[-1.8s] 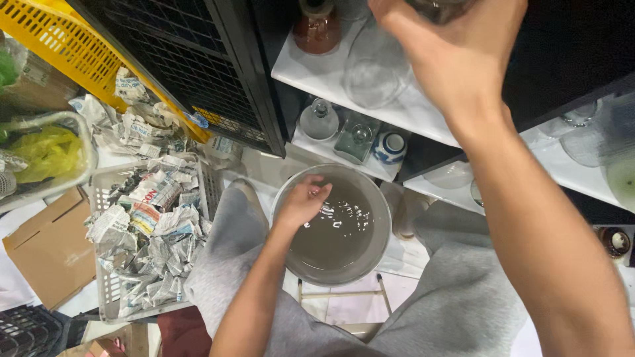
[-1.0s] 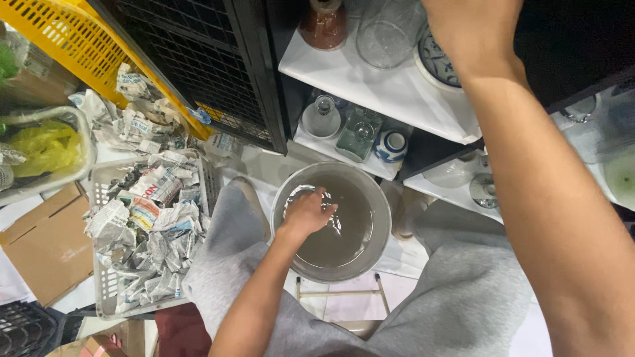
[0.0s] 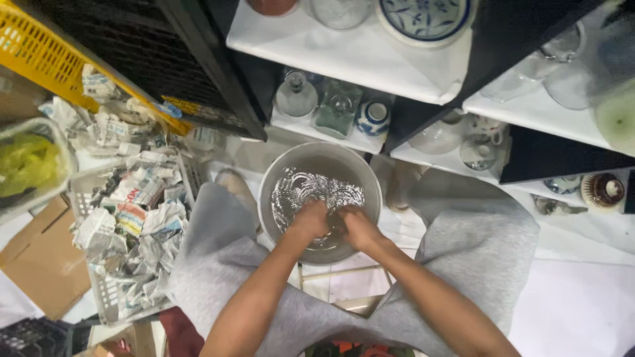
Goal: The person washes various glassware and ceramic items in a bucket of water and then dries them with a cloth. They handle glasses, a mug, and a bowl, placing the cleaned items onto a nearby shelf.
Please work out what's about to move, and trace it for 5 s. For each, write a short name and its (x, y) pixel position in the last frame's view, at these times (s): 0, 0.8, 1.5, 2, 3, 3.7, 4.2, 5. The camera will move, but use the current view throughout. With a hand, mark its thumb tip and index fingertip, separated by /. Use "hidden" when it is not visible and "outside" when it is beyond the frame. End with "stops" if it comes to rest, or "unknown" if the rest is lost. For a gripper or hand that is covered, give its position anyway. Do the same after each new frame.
dark red cloth: (181, 332) (181, 332) (181, 332) (181, 332) (181, 332) (201, 347) (197, 350) (227, 265)
left hand: (321, 227)/(320, 212) (302, 226)/(306, 218) (301, 238)/(318, 216) (291, 233)/(294, 232) (213, 290)/(198, 276) (212, 356)/(197, 347) outside (183, 290)/(215, 254)
right hand: (346, 232)/(340, 218) (342, 239)/(339, 235) (346, 241)/(340, 233) (349, 243)/(348, 243) (334, 270)/(333, 267) (370, 352)/(363, 337) outside/(349, 335) outside/(339, 356)

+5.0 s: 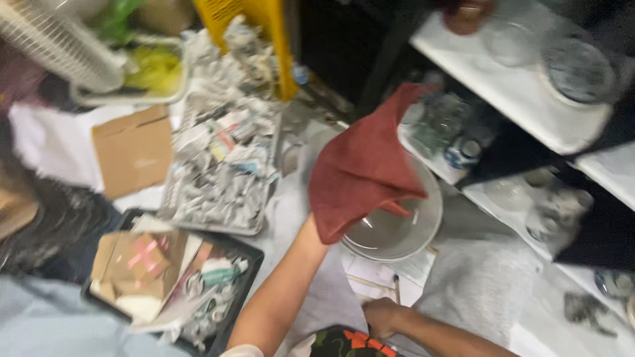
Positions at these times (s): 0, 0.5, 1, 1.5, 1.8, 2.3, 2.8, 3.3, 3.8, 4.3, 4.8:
dark red cloth: (365, 169) (436, 196) (407, 187) (394, 217) (410, 207) (487, 240) (463, 232) (413, 220) (393, 211) (429, 244) (452, 218)
left hand: (336, 164)/(370, 152) (413, 193)/(434, 183) (403, 199)/(402, 188) (401, 229)/(398, 223) (423, 262)/(428, 242) (439, 262)/(438, 254) (450, 266)/(463, 243) (395, 213)/(399, 196) (362, 203)/(376, 196) (433, 217)/(429, 200) (458, 241)/(452, 214)
right hand: (371, 342)/(352, 329) (371, 339)/(350, 325) (382, 324)/(369, 319) (436, 224)/(421, 216) (421, 233)/(408, 225) (486, 227)/(465, 208) (500, 254)/(479, 231) (444, 233)/(453, 203) (440, 197)/(400, 193) (429, 224)/(418, 202) (446, 228)/(435, 206)

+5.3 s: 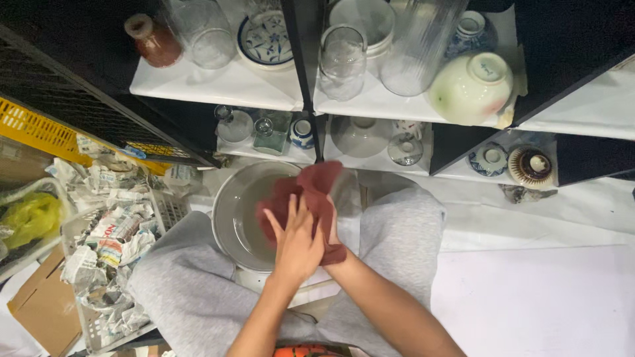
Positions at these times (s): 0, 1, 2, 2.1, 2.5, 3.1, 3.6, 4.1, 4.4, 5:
dark red cloth: (306, 198) (379, 205) (405, 191) (405, 194) (416, 194) (351, 231) (340, 254) (293, 260) (296, 271) (320, 243)
small white ceramic cup: (405, 149) (405, 149) (410, 153) (411, 152) (404, 171) (335, 238) (326, 266) (285, 284) (290, 273) (296, 260)
left hand: (322, 223)/(312, 204) (341, 196)/(343, 188) (399, 156)/(402, 151) (402, 156)/(404, 149) (398, 182)/(394, 166) (319, 239)/(317, 226) (297, 271)/(307, 259) (254, 261)/(295, 246) (277, 255)/(292, 244) (288, 267)/(293, 248)
right hand: (324, 198)/(301, 188) (412, 195)/(380, 181) (431, 182)/(414, 171) (433, 188)/(413, 175) (422, 192)/(407, 186) (352, 228)/(347, 219) (334, 249)/(332, 248) (295, 284)/(287, 277) (306, 283)/(294, 277) (322, 242)/(320, 228)

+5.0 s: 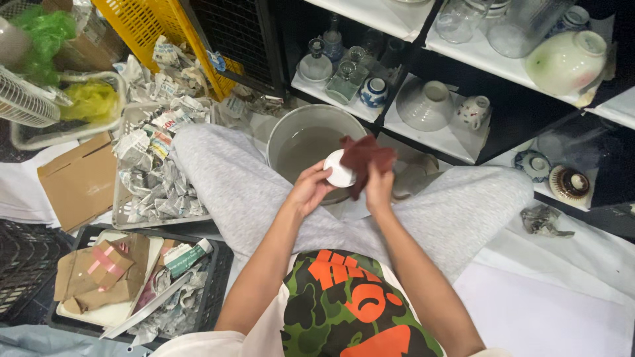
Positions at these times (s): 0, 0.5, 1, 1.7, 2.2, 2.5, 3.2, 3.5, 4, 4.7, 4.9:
dark red cloth: (366, 161) (367, 163) (362, 168) (366, 172) (372, 173) (357, 174) (358, 178) (367, 167) (367, 172) (361, 172) (360, 171)
small white ceramic cup: (339, 169) (341, 165) (341, 174) (358, 159) (366, 157) (353, 157) (347, 161) (348, 173) (346, 174) (340, 166) (342, 160)
left hand: (332, 168)/(340, 157) (332, 167)/(337, 149) (337, 174)/(343, 157) (339, 172)/(350, 179) (347, 196)/(357, 183) (330, 166)/(334, 150) (338, 166)/(342, 160) (346, 182)/(349, 178) (340, 177)/(340, 172) stops
right hand: (371, 157)/(371, 148) (365, 161)/(357, 150) (354, 175)/(355, 164) (367, 162)/(370, 149) (387, 148)/(376, 147) (364, 162)/(370, 148) (361, 164)/(364, 157) (357, 167)/(361, 158) (364, 164)/(370, 165) (355, 164)/(359, 164) (355, 162)/(355, 162)

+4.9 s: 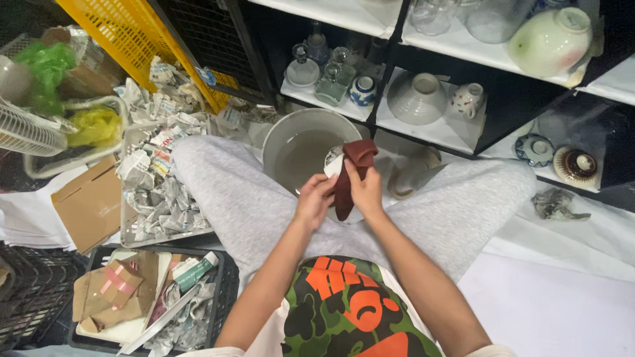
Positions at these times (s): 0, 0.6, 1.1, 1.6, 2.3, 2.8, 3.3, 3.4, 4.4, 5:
dark red cloth: (353, 172) (346, 169) (353, 175) (347, 175) (425, 125) (425, 118) (451, 135) (446, 135) (414, 164) (369, 193)
small white ceramic cup: (334, 162) (327, 165) (332, 164) (327, 159) (422, 98) (431, 87) stops
white mug with colorful pattern: (466, 99) (466, 99) (466, 99) (466, 99) (466, 99) (466, 99) (475, 99) (471, 96) (410, 132) (360, 164)
left hand: (332, 177)/(332, 177) (331, 173)/(330, 175) (329, 173)/(327, 178) (324, 170)/(322, 175) (388, 217)/(385, 209) (378, 216)/(374, 211) (373, 216)/(370, 212) (371, 218)/(367, 214) (358, 181)/(363, 184) (317, 169)/(331, 154)
right hand: (347, 163)/(348, 163) (343, 172)/(344, 167) (343, 172)/(348, 163) (343, 168)/(343, 164) (430, 113)/(441, 121) (440, 104)/(446, 101) (462, 120)/(474, 115) (462, 120)/(474, 118) (434, 149)/(431, 145) (385, 172)/(368, 173)

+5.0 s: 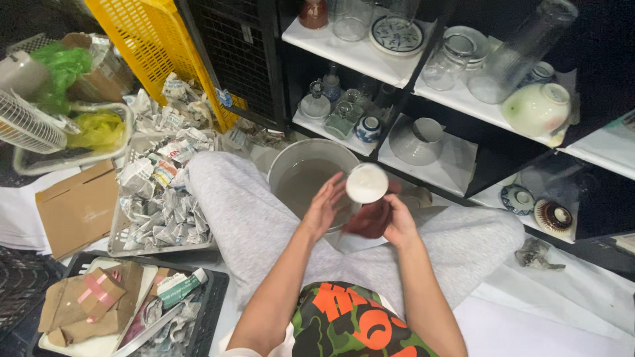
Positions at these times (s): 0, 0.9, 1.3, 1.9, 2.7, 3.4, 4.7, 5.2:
dark red cloth: (370, 215) (359, 192) (351, 199) (360, 196) (362, 194) (362, 195) (351, 222) (324, 182)
white mug with colorful pattern: (367, 184) (342, 199) (344, 201) (351, 198) (351, 197) (352, 199) (348, 201) (340, 193)
left hand: (328, 185)/(340, 175) (337, 189)/(340, 186) (341, 192)/(343, 189) (339, 183)/(352, 191) (351, 198)/(354, 186) (349, 197)/(355, 187) (350, 202)/(346, 185) (347, 201)/(337, 180)
right hand: (386, 196)/(370, 196) (346, 210)/(350, 193) (338, 222)/(340, 208) (341, 213)/(350, 202) (341, 217)/(346, 202) (339, 214)/(348, 195) (356, 204)/(367, 190) (361, 203)/(361, 215)

